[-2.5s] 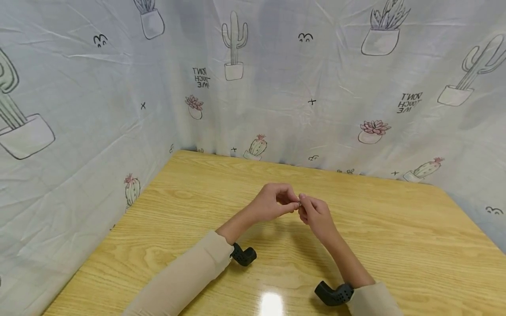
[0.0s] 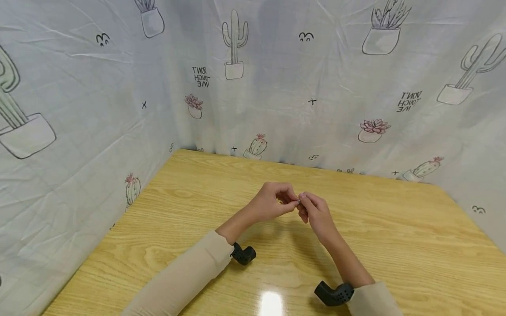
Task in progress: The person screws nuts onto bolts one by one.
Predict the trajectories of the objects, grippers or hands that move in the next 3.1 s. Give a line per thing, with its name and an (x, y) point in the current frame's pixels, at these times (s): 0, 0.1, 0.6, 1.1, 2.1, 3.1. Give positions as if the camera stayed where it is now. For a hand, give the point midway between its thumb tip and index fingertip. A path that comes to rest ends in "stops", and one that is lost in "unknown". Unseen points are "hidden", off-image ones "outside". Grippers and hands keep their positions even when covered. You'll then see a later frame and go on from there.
small silver bolt with nut: (299, 202) (299, 203) (298, 200) (295, 194) (291, 199) (288, 208)
left hand: (296, 205) (296, 206) (293, 204) (289, 197) (286, 201) (281, 208)
right hand: (299, 204) (299, 204) (300, 198) (298, 195) (292, 203) (289, 211)

